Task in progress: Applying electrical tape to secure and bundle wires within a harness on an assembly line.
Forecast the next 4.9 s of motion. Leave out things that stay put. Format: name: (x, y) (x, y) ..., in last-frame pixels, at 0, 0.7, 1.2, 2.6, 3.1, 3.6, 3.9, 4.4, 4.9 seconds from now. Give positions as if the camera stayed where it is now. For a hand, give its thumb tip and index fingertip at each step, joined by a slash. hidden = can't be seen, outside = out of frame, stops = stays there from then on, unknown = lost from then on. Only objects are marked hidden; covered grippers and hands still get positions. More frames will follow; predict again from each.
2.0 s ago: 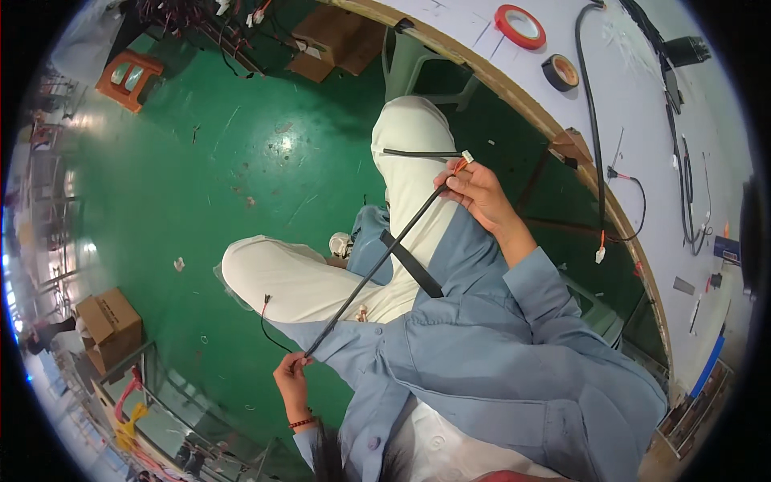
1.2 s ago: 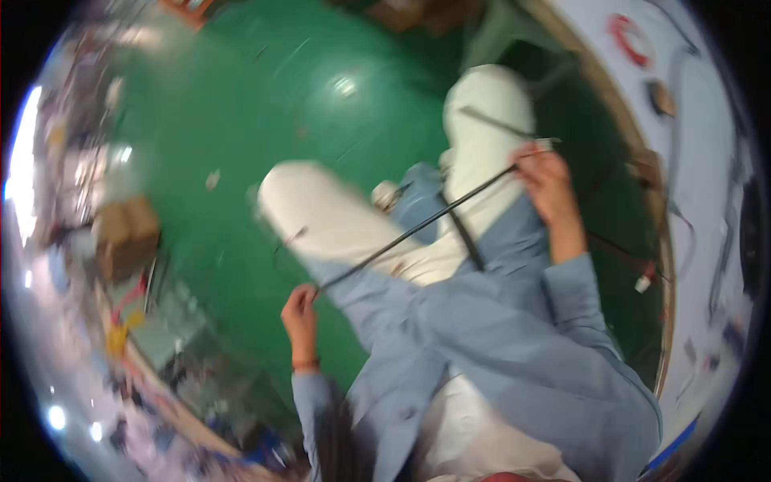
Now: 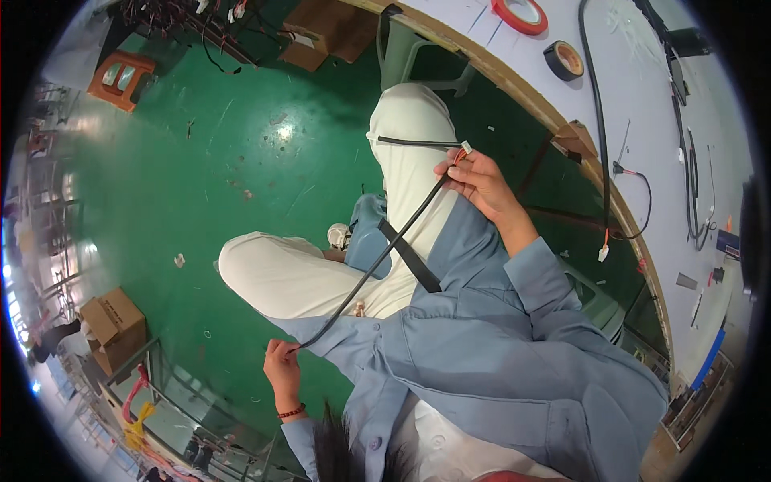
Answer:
black wire harness with white connectors: (401, 234) (397, 230) (392, 221) (342, 224) (329, 256) (338, 256) (361, 264) (376, 266) (374, 264)
black electrical tape roll: (564, 60) (564, 60) (564, 60) (564, 60) (564, 60) (427, 244) (388, 245) (370, 258) (395, 258)
left hand: (295, 353)/(294, 347) (284, 347)/(289, 345) (272, 342)/(277, 338) (342, 237)/(358, 227) (325, 269)/(341, 258) (332, 270)/(351, 256) (352, 284)/(346, 260) (374, 282)/(345, 239) (374, 280)/(370, 253)
right hand: (455, 169)/(451, 157) (459, 170)/(452, 157) (461, 162)/(451, 159) (363, 169)/(336, 212) (573, 76)/(586, 39) (416, 248)/(407, 241) (371, 255)/(371, 256) (391, 266)/(348, 241) (403, 264)/(369, 236)

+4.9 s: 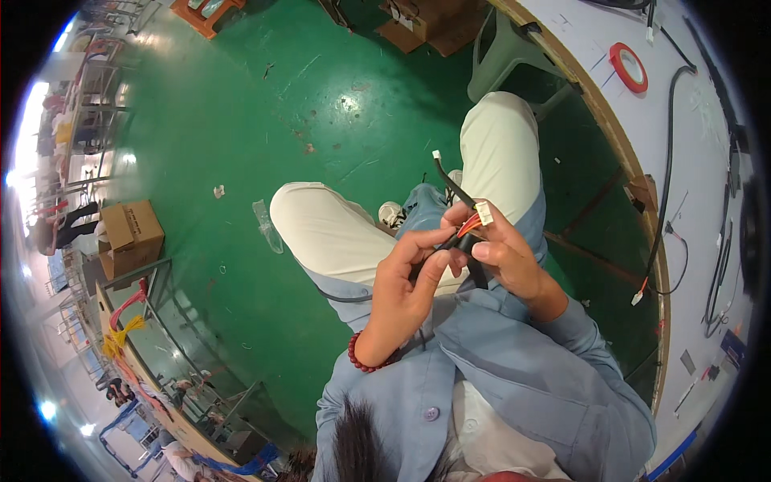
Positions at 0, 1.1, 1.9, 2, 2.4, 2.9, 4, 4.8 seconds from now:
black wire harness with white connectors: (451, 242) (454, 243) (437, 237) (438, 241) (455, 246) (446, 230) (426, 228) (445, 256)
black electrical tape roll: (469, 243) (441, 221) (433, 216) (437, 219) (446, 228) (465, 248) hidden (444, 237)
left hand: (447, 257)/(450, 231) (445, 252)/(447, 263) (435, 249)/(434, 250) (427, 246)/(433, 256) (434, 254)/(447, 272) (437, 243)/(435, 229) (434, 250)/(433, 240) (430, 257)/(438, 277)
right hand: (479, 250)/(451, 216) (461, 256)/(450, 211) (496, 269)/(472, 243) (473, 285)/(457, 254) (461, 252)/(453, 196) (473, 265)/(477, 267) (473, 215)/(441, 212) (456, 270)/(431, 209)

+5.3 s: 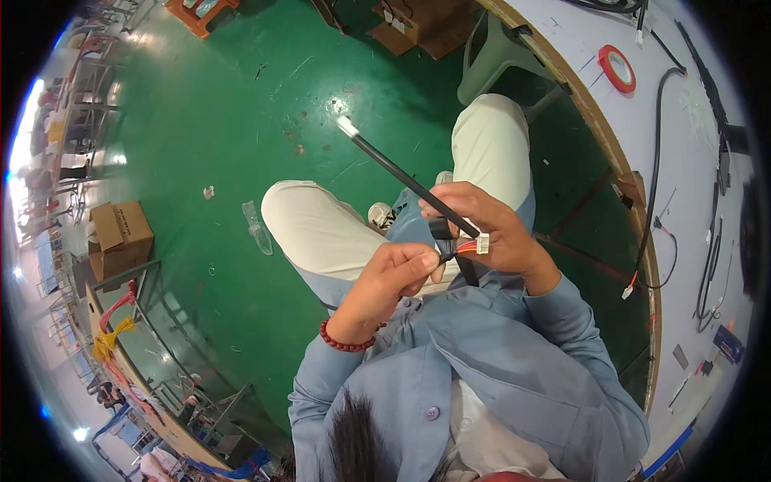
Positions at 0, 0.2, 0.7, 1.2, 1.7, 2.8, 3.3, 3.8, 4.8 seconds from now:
black wire harness with white connectors: (447, 255) (446, 251) (436, 226) (409, 174) (422, 187) (461, 224) (466, 212) (445, 196) (445, 220)
black electrical tape roll: (443, 228) (471, 253) (573, 182) (644, 120) stops
red electrical tape roll: (617, 69) (617, 69) (617, 69) (617, 69) (617, 69) (617, 69) (617, 69) (617, 69) (442, 202)
left hand: (431, 255)/(433, 282) (435, 259)/(436, 266) (418, 224)/(418, 220) (388, 179)/(418, 171) (414, 178)/(437, 189) (451, 238)/(459, 227) (450, 220)/(455, 205) (434, 213)/(433, 200) (436, 236)/(431, 200)
right hand: (449, 257)/(436, 208) (461, 265)/(441, 226) (448, 245)/(442, 243) (639, 113)/(643, 108) (570, 148)/(571, 111) (487, 194)/(463, 189) (494, 193)/(471, 187) (584, 117)/(592, 72) (452, 207)/(426, 203)

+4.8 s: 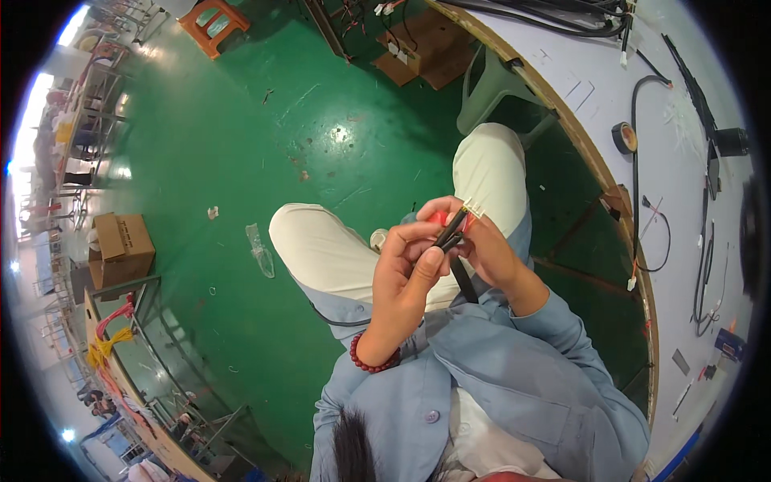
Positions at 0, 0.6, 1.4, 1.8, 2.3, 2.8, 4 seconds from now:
black wire harness with white connectors: (447, 236) (451, 241) (452, 244) (452, 244) (451, 244) (448, 228) (437, 261)
red electrical tape roll: (443, 221) (440, 235) (442, 232) (443, 231) (443, 231) (458, 260) (432, 234)
left hand: (439, 249)/(434, 217) (434, 252)/(420, 212) (437, 256)/(422, 220) (438, 259)/(428, 236) (436, 262)/(432, 244) (430, 250)/(428, 237) (433, 265)/(394, 203)
right hand: (453, 225)/(429, 222) (456, 271)/(427, 225) (454, 265)/(438, 213) (459, 270)/(442, 214) (459, 270)/(442, 213) (450, 279)/(440, 231) (447, 244)/(451, 242)

